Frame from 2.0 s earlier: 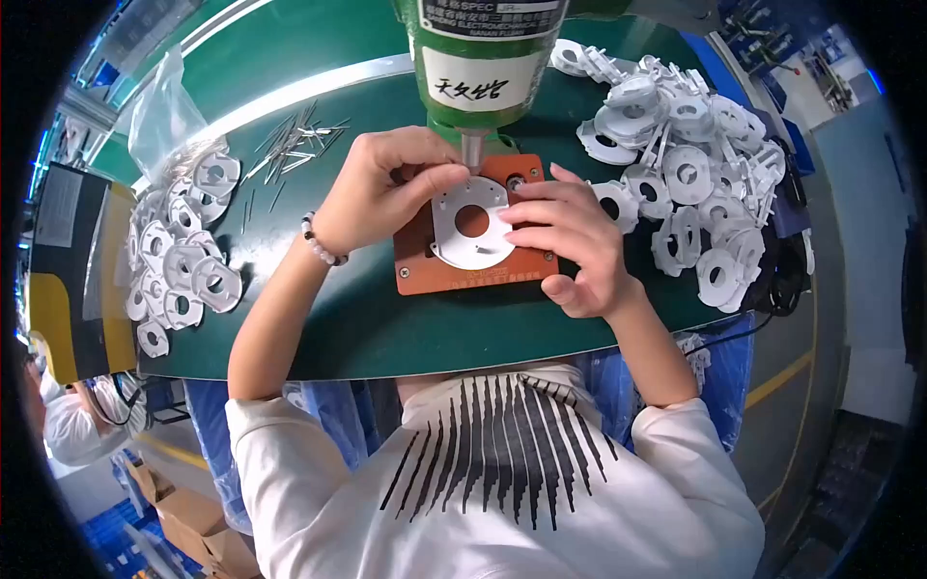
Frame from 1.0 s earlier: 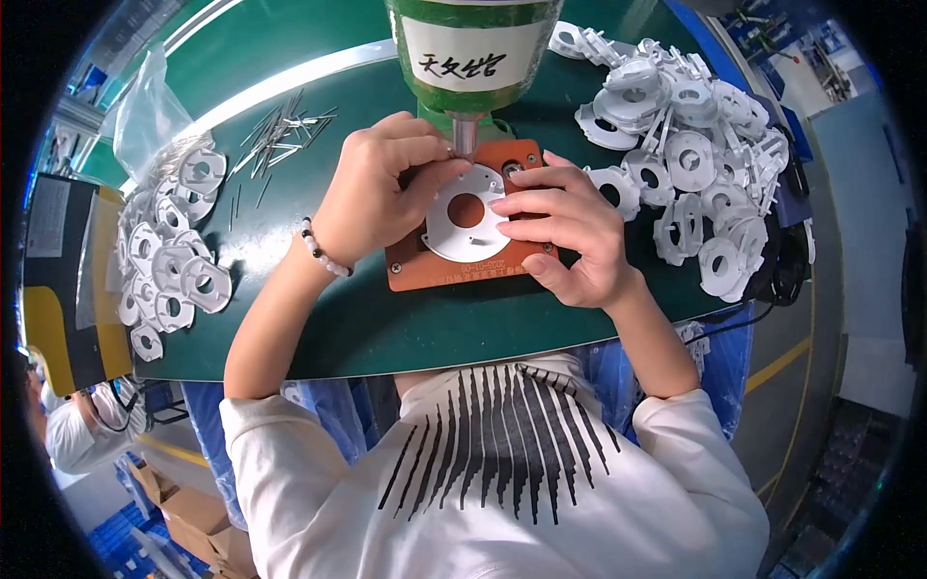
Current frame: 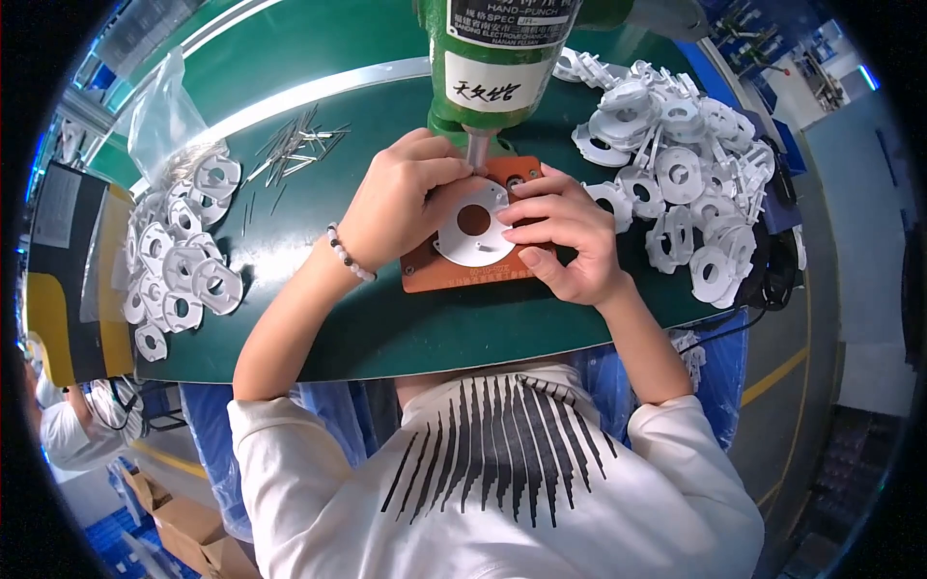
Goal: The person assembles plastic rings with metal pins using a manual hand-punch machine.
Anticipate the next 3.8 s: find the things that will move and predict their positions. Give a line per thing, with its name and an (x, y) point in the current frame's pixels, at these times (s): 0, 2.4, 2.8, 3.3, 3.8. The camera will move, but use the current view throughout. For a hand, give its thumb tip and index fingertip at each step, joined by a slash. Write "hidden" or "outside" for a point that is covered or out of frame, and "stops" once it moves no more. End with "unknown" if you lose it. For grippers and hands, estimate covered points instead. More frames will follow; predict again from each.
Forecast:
white plastic ring: (474, 221) (484, 218) (493, 217) (262, 137) hidden
red-knobbed press lever: hidden outside (518, 30) hidden hidden
left hand: (470, 189)/(465, 177) (449, 169)/(470, 167) (471, 202)/(477, 173) (237, 152)/(230, 113) (178, 144)/(174, 117)

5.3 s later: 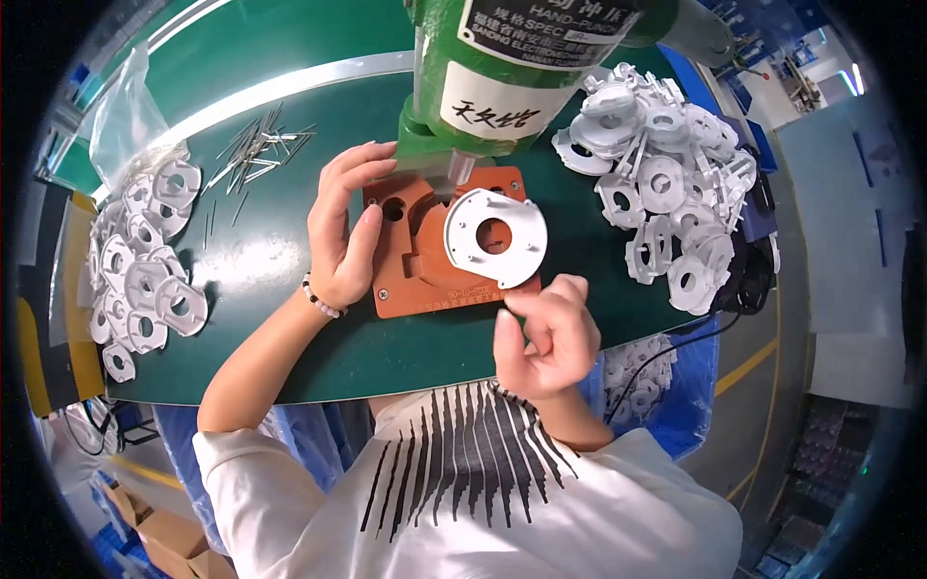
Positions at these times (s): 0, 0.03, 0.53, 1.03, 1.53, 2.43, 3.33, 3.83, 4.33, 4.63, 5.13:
white plastic ring: (494, 237) (494, 237) (463, 225) (459, 226) (455, 238) stops
thin metal pin: hidden hidden hidden hidden hidden (219, 207) (425, 181) (435, 185) (442, 193) stops
left hand: (376, 211)/(385, 165) (375, 211)/(385, 167) (374, 214)/(404, 198) (376, 213)/(403, 198) (383, 212)/(408, 198) (220, 218)/(214, 211) (404, 184)/(422, 170) (429, 177)/(436, 165) (432, 176)/(435, 162) (433, 182)/(434, 169) (438, 189)/(438, 175)
right hand: (505, 309)/(512, 294) (508, 310)/(516, 292) (492, 286)/(480, 248) (466, 262)/(476, 237) (458, 269)/(478, 255) (544, 201)/(528, 193) (493, 249)/(488, 245) (487, 245)/(509, 263) (475, 263)/(503, 283) (474, 264)/(492, 272) (472, 261)/(499, 278)

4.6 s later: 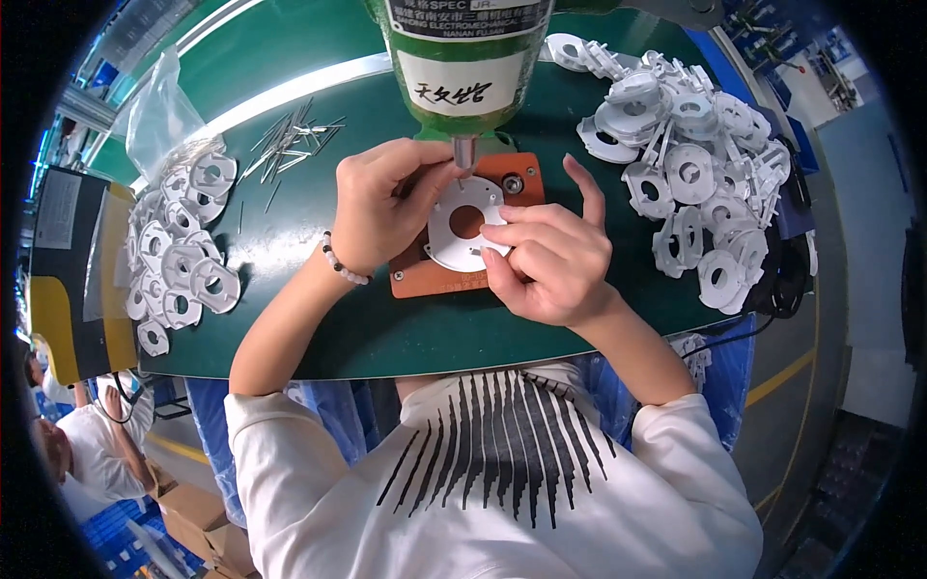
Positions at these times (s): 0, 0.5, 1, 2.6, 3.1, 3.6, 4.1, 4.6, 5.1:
white plastic ring: (466, 223) (466, 222) (466, 222) (469, 223) (469, 223) (469, 223) (477, 217) (104, 257) (120, 241)
red-knobbed press lever: hidden hidden hidden hidden (701, 243) (593, 79) (520, 13) stops
left hand: (452, 168)/(452, 155) (457, 174)/(455, 161) (460, 180)/(451, 170) (473, 162)/(485, 161) (451, 170)/(462, 166) (447, 166)/(460, 162) (466, 187)/(460, 168) (126, 216)/(118, 203) (129, 201)/(122, 195)

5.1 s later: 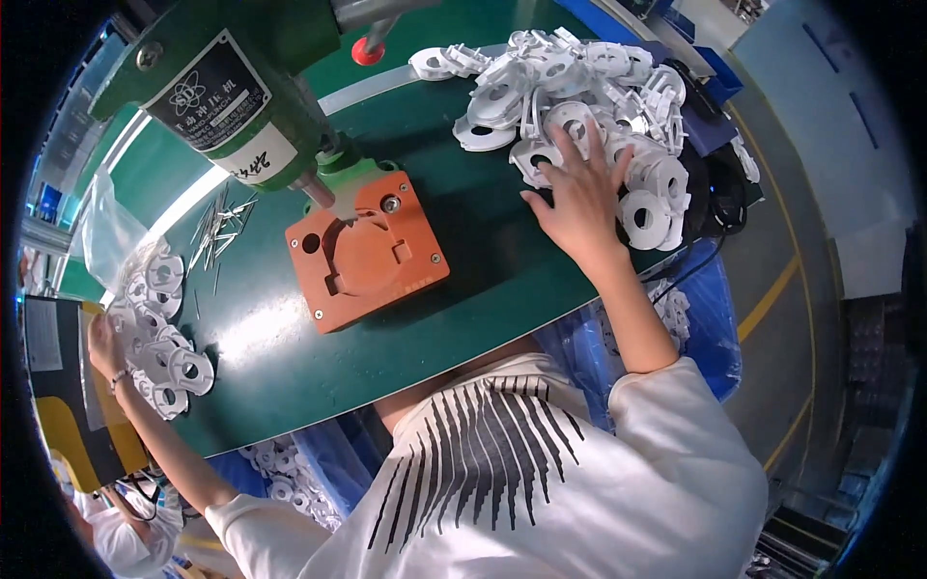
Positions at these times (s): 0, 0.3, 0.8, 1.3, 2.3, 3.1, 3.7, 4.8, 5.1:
white plastic ring: (105, 350) (113, 339) (126, 319) stops
white plastic ring: (537, 162) (522, 162) (441, 150) (368, 224) (380, 246) (369, 248) stops
left hand: (103, 317)/(95, 313) (117, 240)/(100, 222) (286, 241)/(284, 214) (295, 249)/(245, 207) (270, 251)/(221, 209) (222, 243)/(184, 211) (225, 241)/(184, 210) (204, 247)/(175, 227) (197, 299)/(188, 297)
right hand: (537, 191)/(546, 172) (534, 186)/(538, 180) (485, 183)/(473, 175) (415, 196)/(411, 197) (419, 261)/(369, 226) (404, 270)/(352, 233) (384, 298)/(337, 242) (401, 310)/(355, 245) (401, 251)/(390, 239)

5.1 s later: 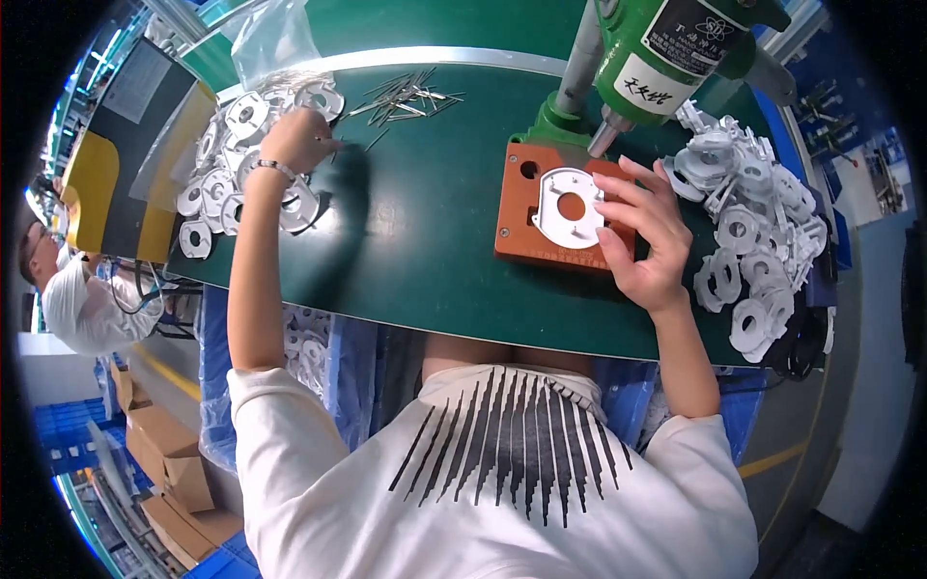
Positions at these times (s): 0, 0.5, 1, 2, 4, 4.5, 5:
red-knobbed press lever: hidden hidden hidden hidden hidden (731, 255) outside
thin metal pin: (335, 152) (335, 132) (479, 117) (568, 167) hidden hidden hidden
left hand: (333, 143)/(324, 135) (326, 141)/(322, 138) (471, 113)/(482, 109) (561, 159)/(564, 155) (539, 155)/(562, 153) (534, 152)/(562, 160) (550, 149)/(574, 157)
right hand: (599, 228)/(599, 212) (627, 226)/(623, 226) (585, 245)/(585, 235) unknown

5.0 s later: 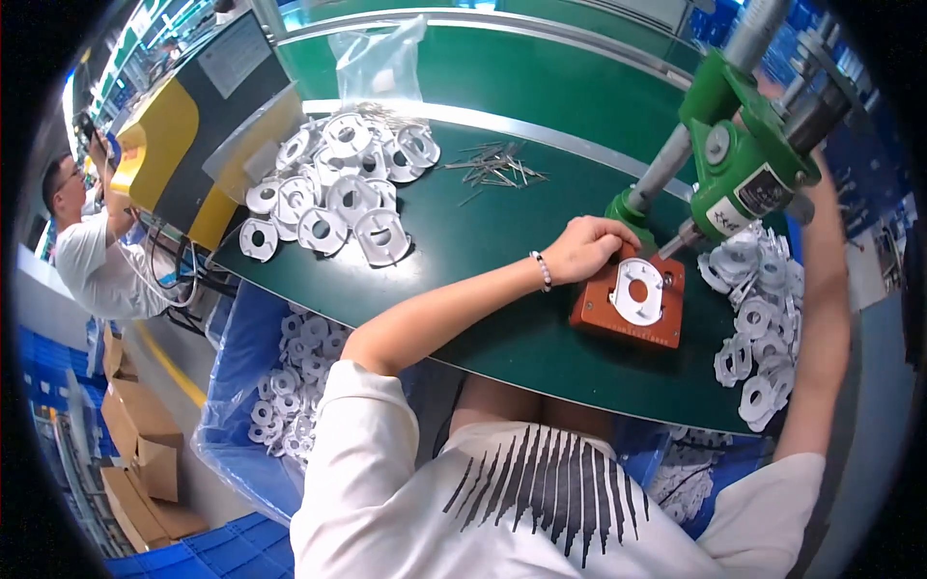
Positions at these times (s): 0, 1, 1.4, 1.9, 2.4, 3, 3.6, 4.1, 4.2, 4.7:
white plastic ring: (639, 291) (528, 198) (268, 178) hidden hidden hidden hidden hidden hidden hidden
white plastic ring: (740, 358) (740, 358) (736, 363) (734, 359) (730, 356) (730, 350) (643, 298) (633, 292) (633, 289) (640, 282)
red-knobbed press lever: (804, 94) (721, 144) (692, 161) stops
left hand: (618, 239)/(635, 248) (494, 172)/(491, 157) (261, 157)/(252, 154) (338, 121)/(344, 96) (589, 231)/(602, 225) (577, 230)/(592, 228) (589, 236)/(605, 231) (592, 239)/(610, 230) stops
right hand: (866, 111)/(841, 105) (740, 373)/(747, 366) (724, 368)/(744, 343) (716, 369)/(736, 350) (726, 366)/(730, 350) (724, 360)/(744, 339) (633, 333)/(638, 314) (628, 332)/(627, 305) (619, 327)/(623, 301) (632, 310)/(633, 273)

